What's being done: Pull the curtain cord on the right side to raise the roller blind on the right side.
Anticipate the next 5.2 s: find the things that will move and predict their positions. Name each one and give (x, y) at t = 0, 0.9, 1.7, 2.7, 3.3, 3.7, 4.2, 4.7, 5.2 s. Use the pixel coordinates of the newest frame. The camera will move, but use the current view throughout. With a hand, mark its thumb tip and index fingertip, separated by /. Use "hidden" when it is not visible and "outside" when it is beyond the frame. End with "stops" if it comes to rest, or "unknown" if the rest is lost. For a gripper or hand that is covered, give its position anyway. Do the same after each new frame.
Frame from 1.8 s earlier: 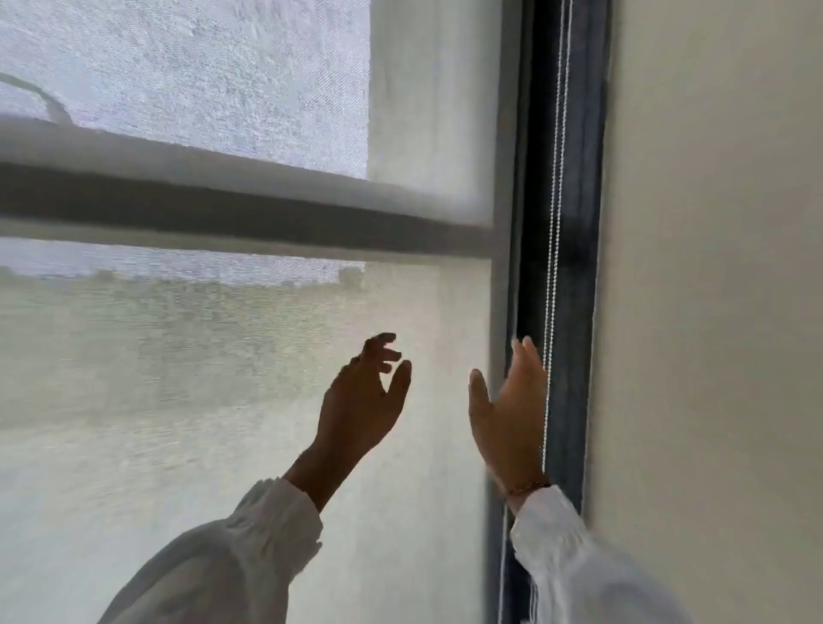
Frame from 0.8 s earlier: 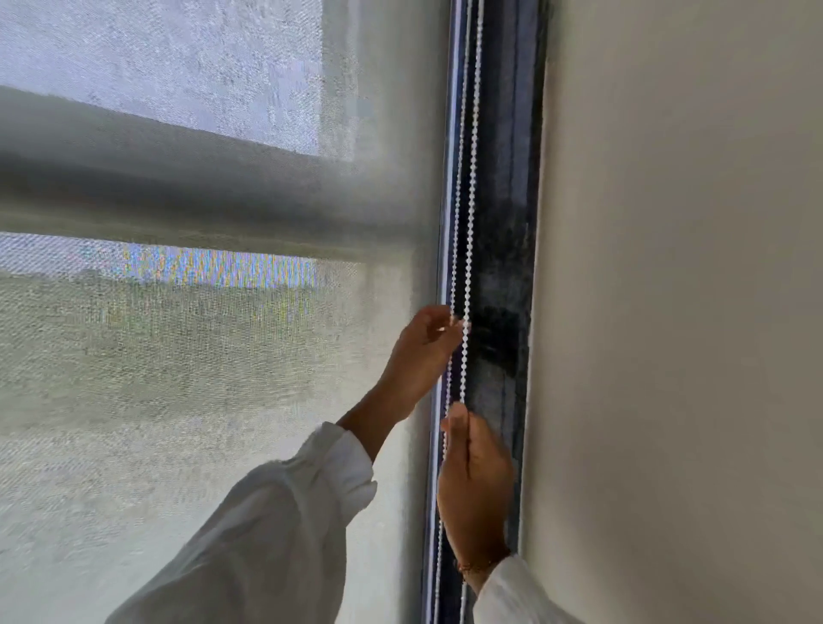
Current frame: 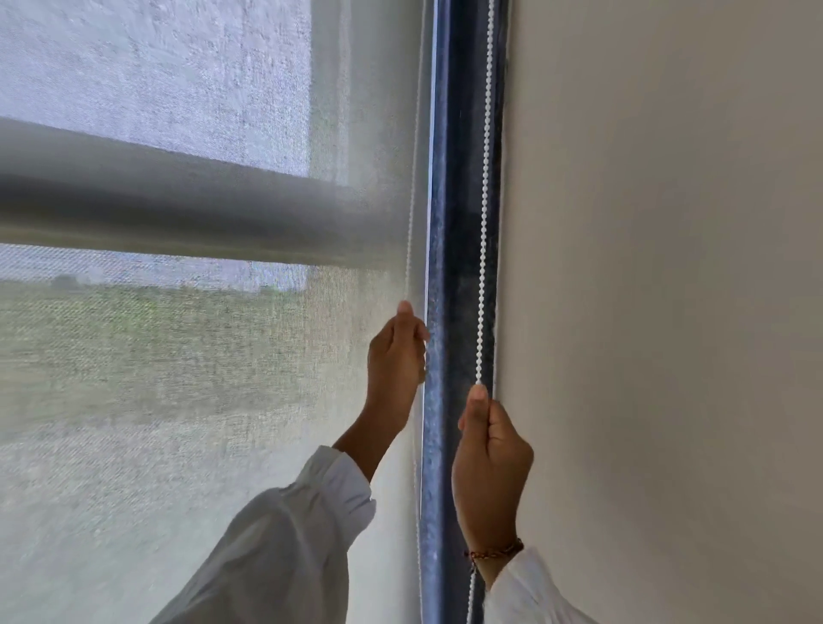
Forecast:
white beaded blind cord: (481, 322) hidden hidden hidden (179, 264) (298, 386) (420, 417) (289, 312) (334, 233)

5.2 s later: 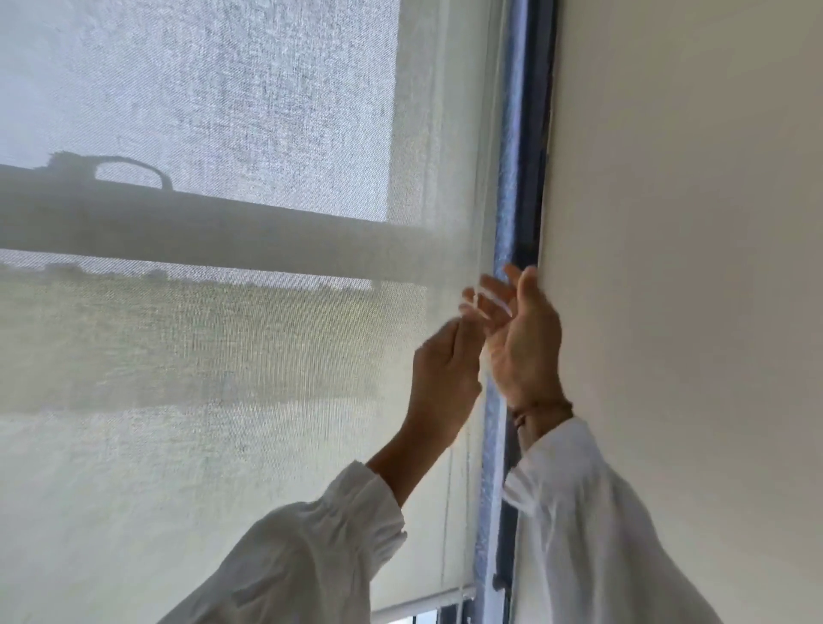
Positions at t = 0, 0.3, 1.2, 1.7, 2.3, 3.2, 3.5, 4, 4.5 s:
white beaded blind cord: (476, 302) (481, 317) (517, 287) (516, 346) (501, 295) (501, 331) (527, 335) (495, 312) (495, 351)
grey fabric roller blind: (244, 306) (233, 309) (242, 288) (249, 267) (239, 247) (255, 220) (253, 210) (233, 176) (240, 172)
left hand: (470, 312)/(490, 353) (473, 348)/(468, 394) (516, 152)/(546, 176) (506, 223)/(518, 274) (498, 313)/(507, 364) (502, 189)/(528, 217) (503, 218)/(519, 254) (489, 358)/(493, 408) (485, 421)/(496, 468)
right hand: (527, 271)/(495, 264) (506, 182)/(478, 200) (516, 303)/(487, 320) (515, 345)/(481, 353) (514, 160)/(492, 179) (497, 378)/(477, 408) (520, 368)/(467, 381) (549, 215)/(505, 228) (517, 246)/(493, 271)

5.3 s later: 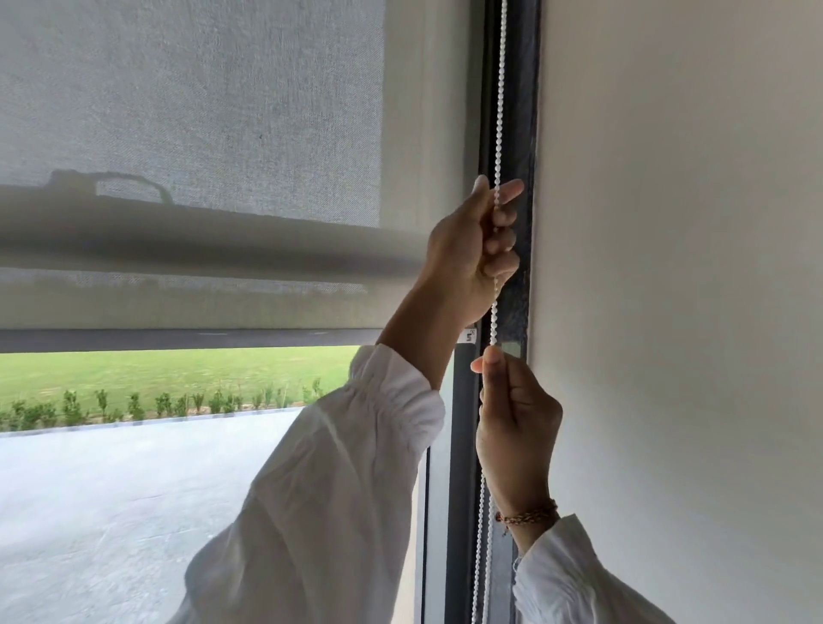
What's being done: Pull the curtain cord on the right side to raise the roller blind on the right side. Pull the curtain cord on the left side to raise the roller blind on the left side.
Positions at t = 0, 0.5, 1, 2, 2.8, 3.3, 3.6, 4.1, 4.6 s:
white beaded blind cord: (494, 315) (476, 316) (487, 321) (497, 358) (547, 269) hidden hidden hidden hidden
grey fabric roller blind: (239, 170) (243, 160) (252, 151) (261, 134) (157, 104) (157, 104) (157, 104) (157, 104) hidden
left hand: (488, 190)/(524, 197) (466, 255)/(485, 279) (484, 359)/(490, 395) (491, 425)/(498, 463) (445, 392)/(444, 374) unknown
right hand: (495, 355)/(471, 372) (471, 419)/(451, 431) (529, 281)/(509, 272) (509, 277)/(491, 313) (496, 311)/(532, 279) unknown

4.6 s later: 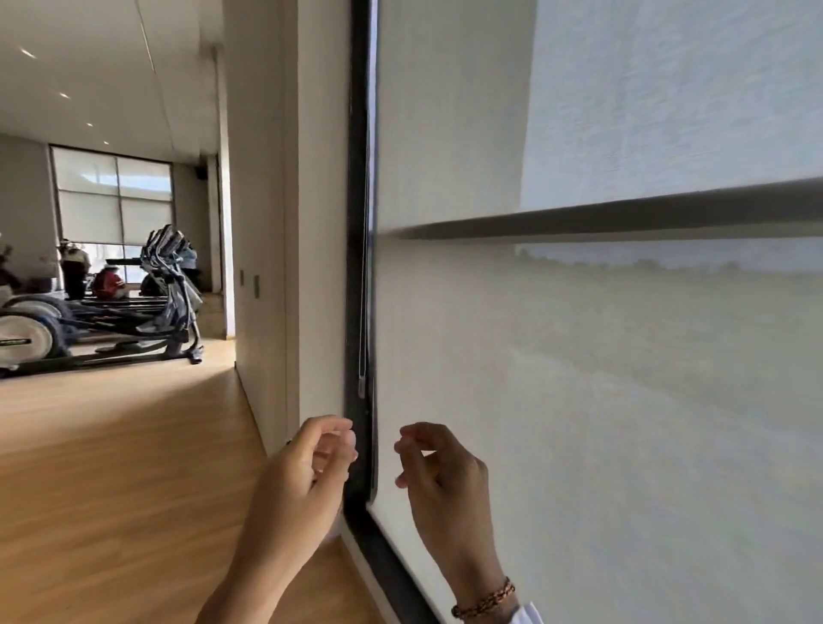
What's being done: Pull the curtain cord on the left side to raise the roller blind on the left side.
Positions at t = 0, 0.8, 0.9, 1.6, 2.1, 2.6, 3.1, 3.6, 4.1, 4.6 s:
white beaded blind cord: (365, 232) (365, 232) (365, 232) (365, 232) (370, 263) (347, 261) (316, 269) (275, 266) (257, 262) (254, 249)
grey fabric roller blind: (598, 309) (598, 309) (598, 309) (598, 309) (598, 309) (359, 261) (324, 268) (272, 264) (248, 262) (240, 253)
left hand: (354, 443)/(361, 428) (340, 310)/(342, 307) (342, 303)/(344, 301) (355, 285)/(358, 280) (356, 274)/(357, 268) (364, 257)/(371, 255) (319, 246)/(327, 246) (272, 235)/(266, 246) (257, 268)/(252, 278) (264, 257)/(271, 262)
right hand: (405, 443)/(393, 444) (353, 315)/(349, 312) (351, 308)/(348, 306) (368, 292)/(369, 291) (366, 274)/(366, 286) (338, 281)/(343, 295) (301, 302)/(302, 315) (273, 292)/(280, 307) (260, 235)/(262, 237) (254, 252)/(253, 261)

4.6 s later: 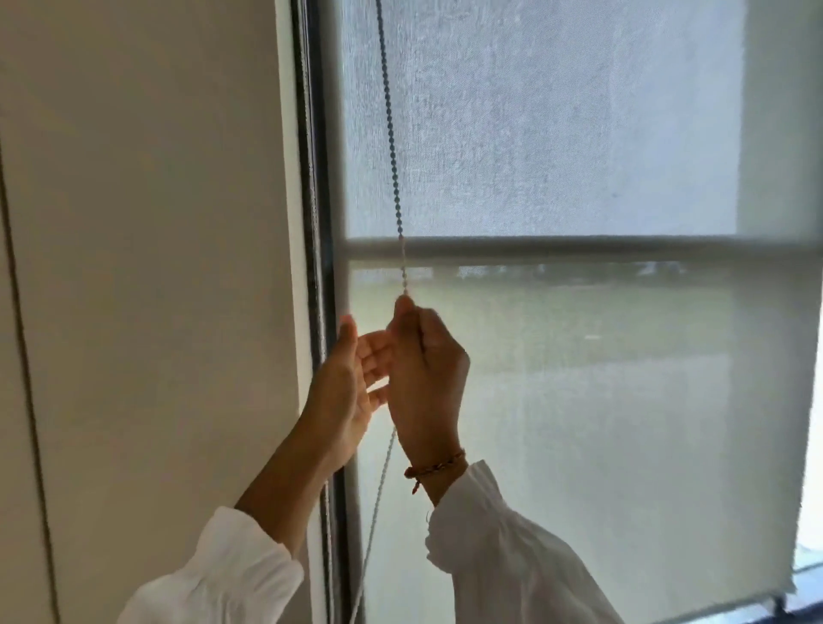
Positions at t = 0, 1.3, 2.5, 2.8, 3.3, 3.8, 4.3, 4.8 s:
white beaded blind cord: (405, 289) (518, 366) (408, 332) (393, 377) (364, 382) (375, 348) (392, 323) (375, 373)
grey fabric roller blind: (572, 306) (648, 305) (556, 275) (515, 284) (473, 255) (480, 245) (450, 251) (458, 236)
left hand: (354, 317)/(409, 332) (506, 406)/(537, 439) (426, 411)/(439, 462) (365, 385)/(399, 421) (338, 237)/(364, 269) (393, 406)/(398, 453) (382, 414)/(421, 440) (349, 249)/(360, 297)
right hand: (399, 300)/(385, 339) (515, 216)/(508, 273) (416, 211)/(390, 229) (408, 235)/(384, 271) (372, 424)/(364, 457) (428, 285)/(398, 303) (402, 319)/(387, 372) (392, 436)/(382, 482)

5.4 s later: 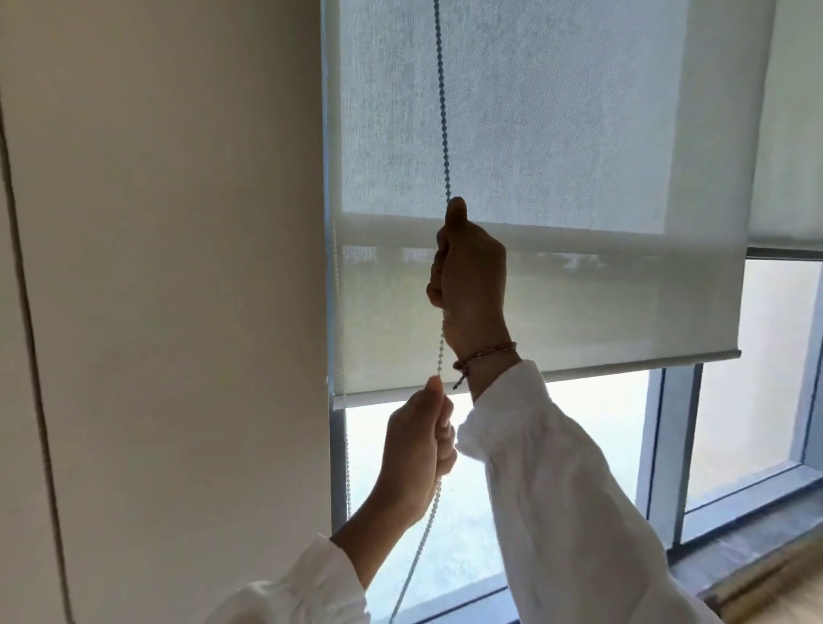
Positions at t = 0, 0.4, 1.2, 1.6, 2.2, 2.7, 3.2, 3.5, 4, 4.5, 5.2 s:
white beaded blind cord: (442, 328) (459, 267) (422, 287) (428, 328) (434, 289) (417, 261) (436, 274) (459, 280) (467, 288) (463, 283) (461, 279)
grey fabric roller blind: (543, 189) (557, 163) (550, 143) (544, 141) (539, 116) (540, 87) (548, 71) (547, 73) (553, 71) (551, 61) (550, 60)
left hand: (443, 381)/(444, 428) (397, 223)/(445, 229) (425, 299)/(444, 333) (425, 355)/(447, 377) (412, 163)/(439, 192) (416, 273)/(430, 312) (438, 304)/(449, 353) (453, 304)/(471, 348) (456, 328)/(469, 368) (451, 351)/(469, 391) (443, 352)/(455, 393)
right hand: (450, 200)/(439, 250) (458, 273)/(452, 318) (498, 236)/(438, 243) (438, 209)/(416, 252) (431, 325)/(418, 362) (477, 256)/(445, 260) (433, 152)/(406, 178) (463, 143)/(442, 178) (474, 148)/(455, 185) (462, 209)/(444, 242) (460, 210)/(442, 243)

